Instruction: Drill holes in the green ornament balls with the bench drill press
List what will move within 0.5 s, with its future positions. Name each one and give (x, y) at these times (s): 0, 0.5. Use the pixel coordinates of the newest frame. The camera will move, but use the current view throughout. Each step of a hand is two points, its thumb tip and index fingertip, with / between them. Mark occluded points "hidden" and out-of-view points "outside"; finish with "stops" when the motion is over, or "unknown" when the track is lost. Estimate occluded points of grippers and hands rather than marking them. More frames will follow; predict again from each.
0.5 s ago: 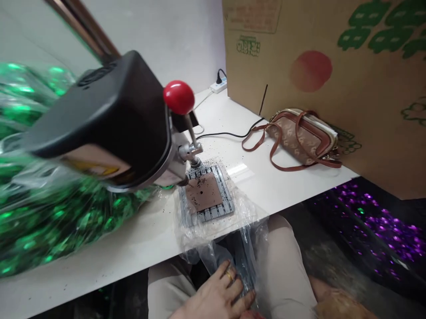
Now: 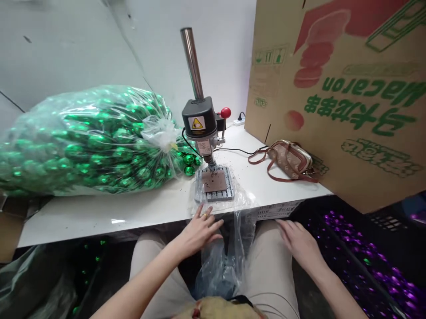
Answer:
left hand: (221, 235)/(224, 222) (184, 213)/(181, 212)
right hand: (276, 233)/(272, 225) (276, 195)/(277, 197)

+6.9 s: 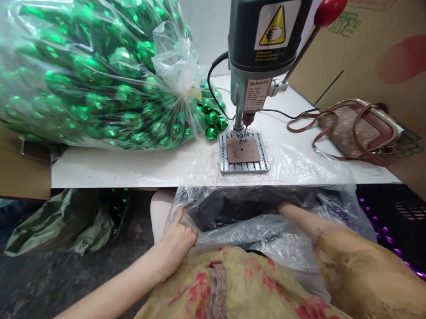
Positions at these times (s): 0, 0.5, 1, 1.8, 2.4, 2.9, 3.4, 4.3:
clear plastic bag: (256, 213) (257, 218) (255, 206) (249, 202) stops
green ornament ball: hidden hidden hidden (210, 124) (230, 134) (235, 137) (238, 140) (241, 143)
drill press lever with red knob: (329, 12) (329, 12) (329, 12) (329, 12) (322, 9) hidden hidden (321, 8)
left hand: (191, 241)/(191, 240) (195, 246)/(194, 239) (200, 237)/(204, 224) (216, 123)/(212, 120) (231, 128)/(225, 126) (239, 140)/(234, 130) (242, 145)/(237, 133) (246, 148)/(238, 137)

